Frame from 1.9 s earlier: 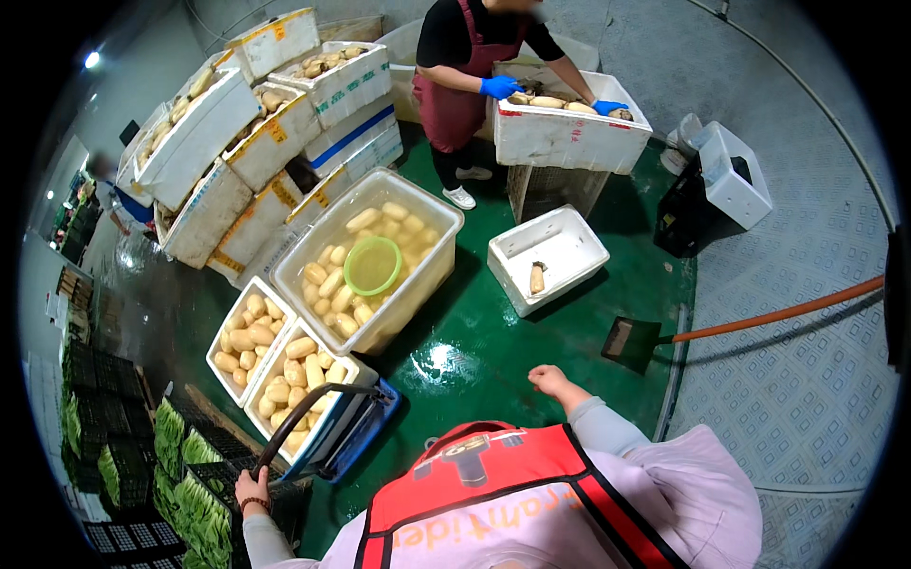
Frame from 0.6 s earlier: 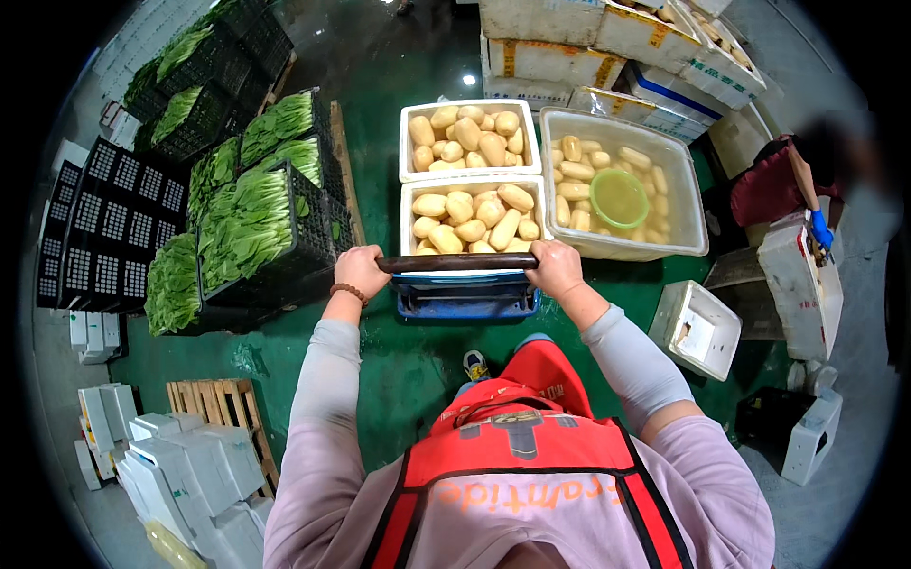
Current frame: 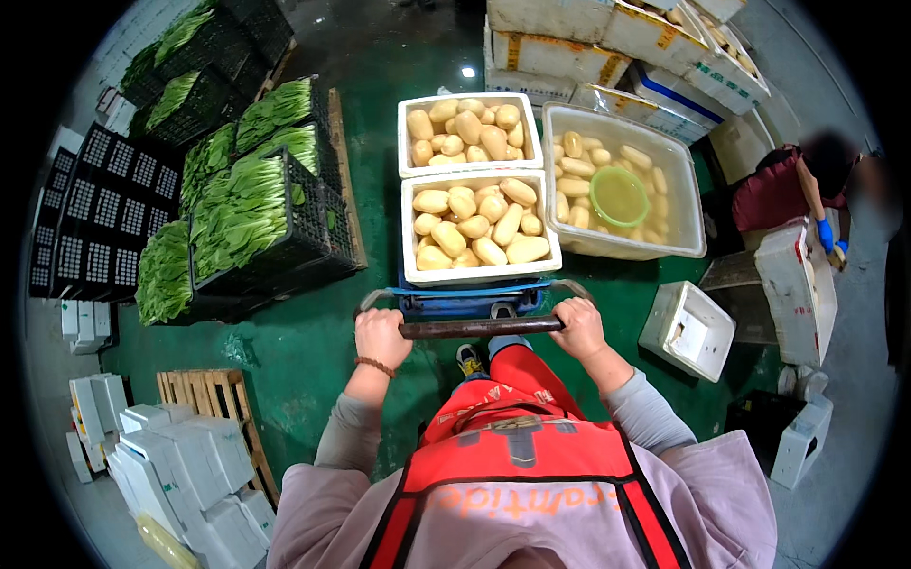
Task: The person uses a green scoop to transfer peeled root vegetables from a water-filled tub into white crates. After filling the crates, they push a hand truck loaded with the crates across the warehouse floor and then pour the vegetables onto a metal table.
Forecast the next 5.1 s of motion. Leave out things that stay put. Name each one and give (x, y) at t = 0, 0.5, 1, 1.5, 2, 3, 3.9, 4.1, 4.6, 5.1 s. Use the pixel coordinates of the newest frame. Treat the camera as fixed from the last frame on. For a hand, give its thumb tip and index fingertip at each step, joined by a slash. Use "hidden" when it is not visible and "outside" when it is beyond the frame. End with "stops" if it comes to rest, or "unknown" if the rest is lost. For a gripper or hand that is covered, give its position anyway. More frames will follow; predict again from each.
blue hand truck: (473, 296) (490, 303) (490, 281) (477, 252) (483, 238) (463, 135) (408, 76) (397, 62) (391, 35) (406, 17)
white foam crate: (478, 225) (493, 236) (489, 224) (479, 194) (476, 177) (454, 99) (416, 49) (405, 37) (396, 17) (409, 3)
white foam crate: (467, 132) (465, 144) (467, 130) (464, 108) (449, 96) (434, 43) (415, 8) outside outside outside
batch of peeled lotus roots: (478, 225) (493, 236) (489, 224) (480, 191) (476, 177) (455, 97) (415, 47) (404, 36) (396, 16) (409, 2)
left hand: (404, 329)/(400, 330) (445, 362)/(434, 365) (417, 298)/(407, 295) (405, 239)/(398, 240) (428, 264)/(420, 260) (400, 112)/(392, 116) (348, 67)/(343, 67) (343, 57)/(340, 56) (354, 30)/(351, 31) (378, 8)/(375, 10)
right hand: (552, 323)/(560, 319) (582, 325)/(589, 323) (555, 267)/(561, 261) (551, 209)/(548, 208) (571, 222)/(565, 214) (519, 85)/(516, 83) (445, 39)/(445, 38) (437, 33)/(437, 28) (443, 16)/(444, 9) outside

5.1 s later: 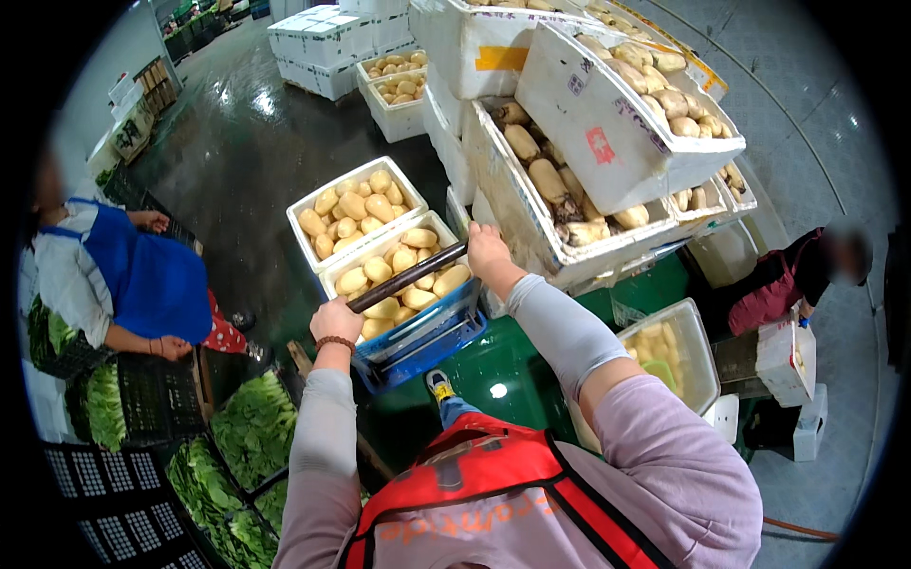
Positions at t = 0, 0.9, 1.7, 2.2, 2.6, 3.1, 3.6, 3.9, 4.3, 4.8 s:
blue hand truck: (414, 319) (355, 189) (330, 116) (295, 85) (274, 77) (254, 70) (232, 64) (222, 62) (211, 57) (218, 42)
white foam crate: (399, 279) (344, 158) (319, 99) (286, 74) (267, 67) (248, 64) (229, 57) (221, 55) (214, 50) (220, 36)
white foam crate: (356, 211) (322, 115) (295, 77) (270, 56) (252, 54) (234, 55) (222, 46) (217, 44) (213, 39) (220, 26)
batch of peeled lotus roots: (399, 276) (344, 156) (319, 98) (286, 73) (267, 66) (248, 63) (229, 56) (221, 55) (213, 49) (220, 35)
left hand: (356, 309)/(348, 310) (303, 196)/(296, 198) (303, 118)/(299, 123) (259, 101)/(255, 102) (251, 83)/(248, 86) (238, 70)/(237, 73) (207, 74)/(206, 74) (192, 74)/(193, 74) (191, 66)/(189, 67) (203, 47)/(201, 48)
right hand: (475, 245)/(472, 234) (388, 151)/(385, 148) (371, 82)/(365, 80) (316, 59)/(312, 59) (300, 48)/(300, 49) (282, 42)/(281, 43) (245, 45)/(245, 46) (229, 47)/(230, 47) (219, 46)/(220, 45) (230, 31)/(231, 29)

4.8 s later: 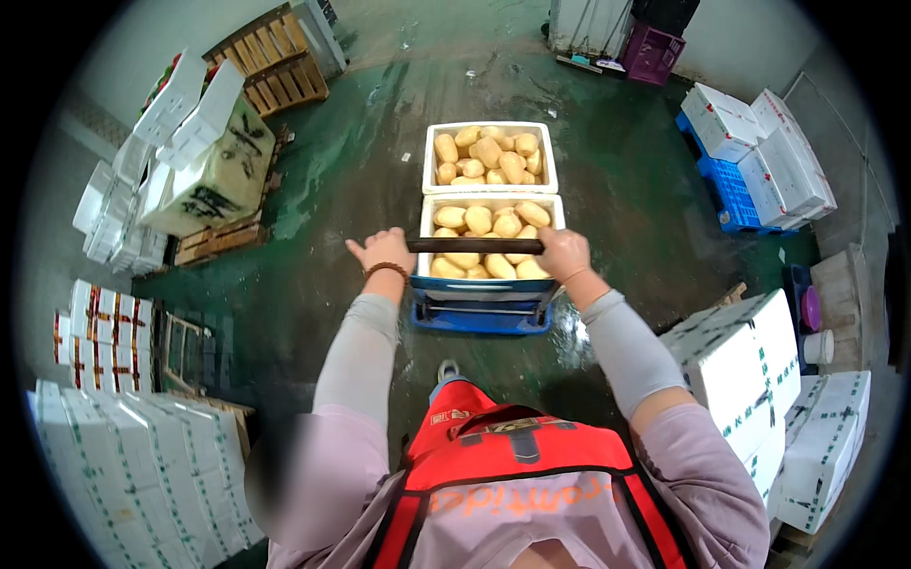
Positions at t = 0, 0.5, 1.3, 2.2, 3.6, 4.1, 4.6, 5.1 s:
blue hand truck: (484, 289) (505, 142) (474, 33) outside outside outside outside outside
white foam crate: (491, 238) (502, 108) (473, 19) outside outside outside outside outside
white foam crate: (488, 156) (480, 60) outside outside outside outside outside hidden
batch of peeled lotus roots: (491, 235) (502, 106) (473, 19) outside outside outside outside outside
left hand: (407, 248)/(395, 239) (471, 115)/(469, 106) (431, 24)/(432, 22) outside outside outside outside outside
right hand: (540, 245)/(547, 244) (578, 105)/(575, 105) (505, 17)/(506, 16) outside outside outside outside outside

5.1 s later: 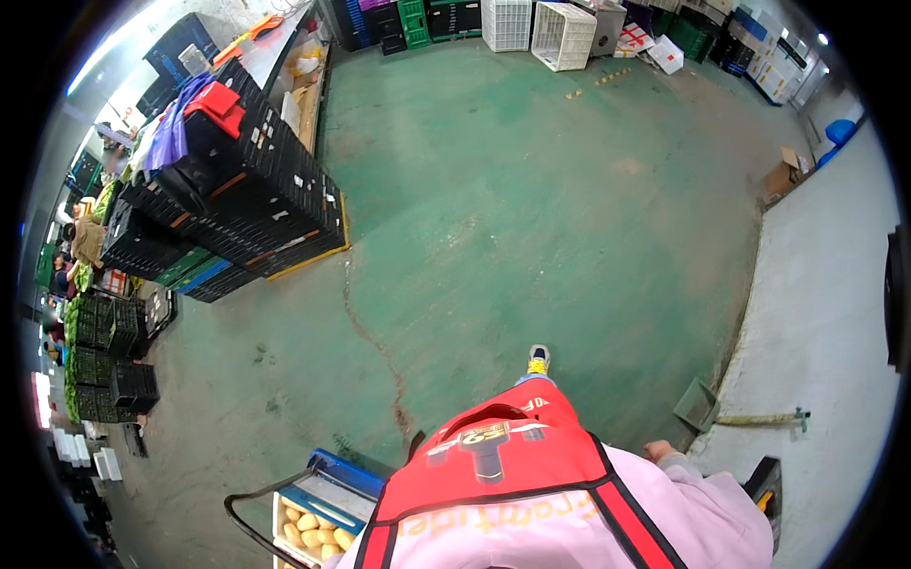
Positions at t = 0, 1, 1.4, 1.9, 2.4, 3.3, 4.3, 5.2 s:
blue hand truck: (330, 501) (372, 352) (408, 289) (428, 226) (429, 177) (417, 144) (397, 72) (420, 59)
white foam crate: (316, 533) (380, 319) (419, 236) (429, 179) (416, 142) (411, 138) (386, 74) (406, 81)
white foam crate: hidden hidden (341, 415) (371, 342) (392, 260) (402, 180) (375, 81) (368, 79)
batch of peeled lotus roots: (316, 533) (382, 318) (419, 235) (427, 178) (414, 141) (414, 137) (387, 75) (407, 82)
left hand: (363, 488)/(359, 496) (421, 283)/(410, 295) (428, 241)/(418, 257) (446, 191)/(441, 207) (458, 131)/(458, 143) (474, 90)/(480, 93) (435, 16)/(436, 16) (433, 8)/(440, 6)
right hand: (638, 449)/(638, 450) (549, 172)/(549, 169) (628, 220)/(628, 225) (534, 73)/(533, 72) (551, 91)/(551, 94) (414, 51)/(413, 54) (358, 34)/(345, 40) (359, 67)/(361, 73)

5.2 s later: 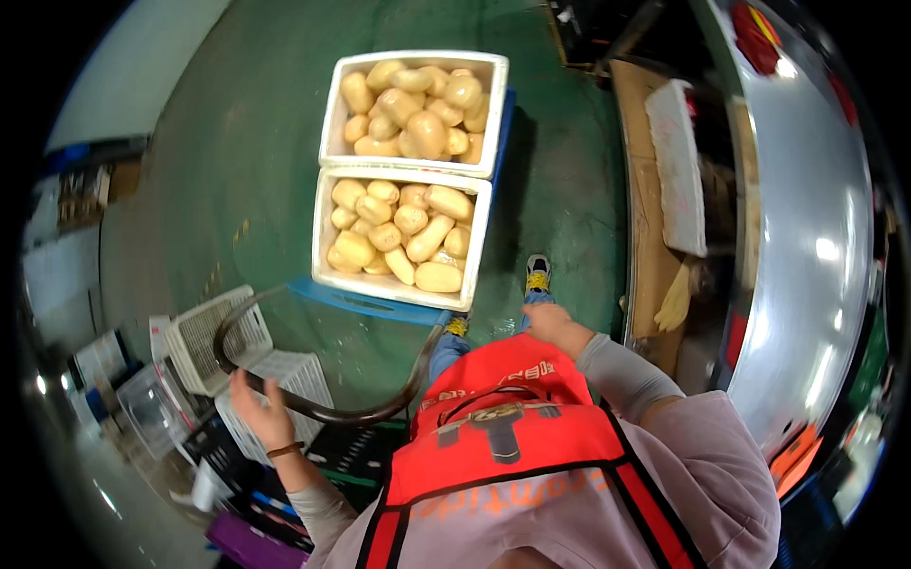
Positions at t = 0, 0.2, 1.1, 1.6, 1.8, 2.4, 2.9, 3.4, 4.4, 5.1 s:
white foam crate: (400, 235) (405, 229) (411, 239) (407, 237) (406, 244) (416, 256) (435, 255) (454, 260) (511, 276) (772, 368)
white foam crate: (414, 111) (419, 105) (440, 144) stops
batch of peeled lotus roots: (400, 235) (405, 229) (411, 239) (405, 237) (405, 244) (411, 250) (429, 251) (453, 254) (508, 273) (778, 365)
left hand: (268, 382)/(241, 368) (312, 415)/(294, 394) (293, 370)/(268, 353) (299, 374)/(274, 365) (312, 291)/(293, 274) (308, 247)/(297, 244) (339, 266)/(330, 266) (351, 240)/(362, 243) (381, 244)/(403, 244) (684, 218)/(691, 210)
right hand: (530, 328)/(525, 312) (559, 303)/(558, 292) (469, 252)/(486, 241) (469, 254)/(481, 248) (492, 244)/(481, 258) (494, 249)/(487, 254) (524, 244)/(514, 245) (558, 255)/(549, 258) (636, 290)/(618, 281) (827, 420)/(824, 390)

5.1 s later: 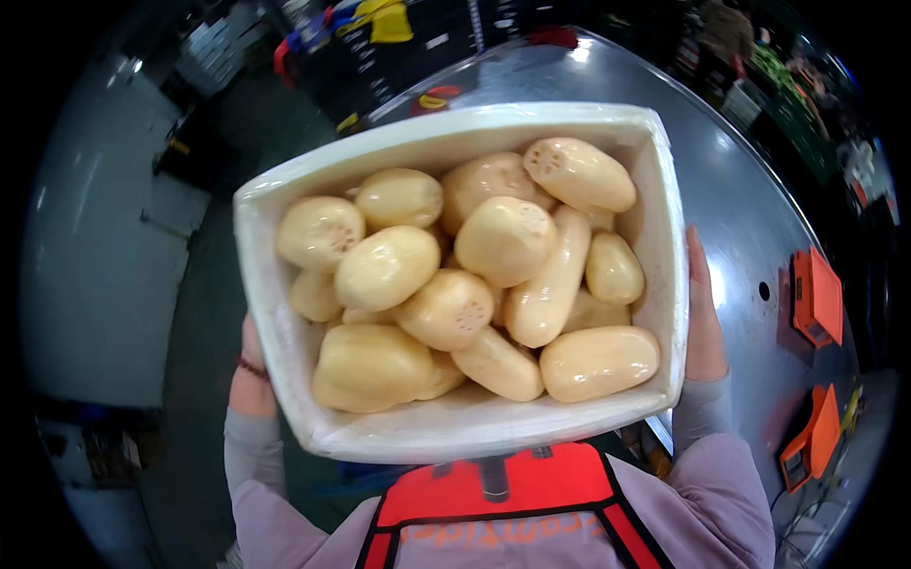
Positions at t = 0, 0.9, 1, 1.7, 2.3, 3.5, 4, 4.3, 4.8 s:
white foam crate: (463, 284) (561, 177) (555, 170) (592, 179) (630, 187) (698, 195) (725, 198) (749, 208) (786, 229)
batch of peeled lotus roots: (463, 277) (568, 170) (562, 163) (603, 170) (689, 176) (793, 264) (802, 296) stops
left hand: (270, 294)/(295, 280) (448, 199)/(477, 199) (460, 207)/(493, 208) (473, 200)/(497, 204) (538, 92)/(534, 95) (704, 122)/(678, 76) (683, 136)/(683, 137) (705, 159)/(701, 154) (826, 192)/(815, 170)
right hand: (692, 225)/(640, 214) (657, 289)/(645, 289) (651, 284)/(642, 287) (728, 223)/(728, 230) (775, 131)/(775, 115) (752, 192)/(740, 183) (762, 256)/(765, 250) (786, 333)/(759, 295) (768, 355)/(762, 315)

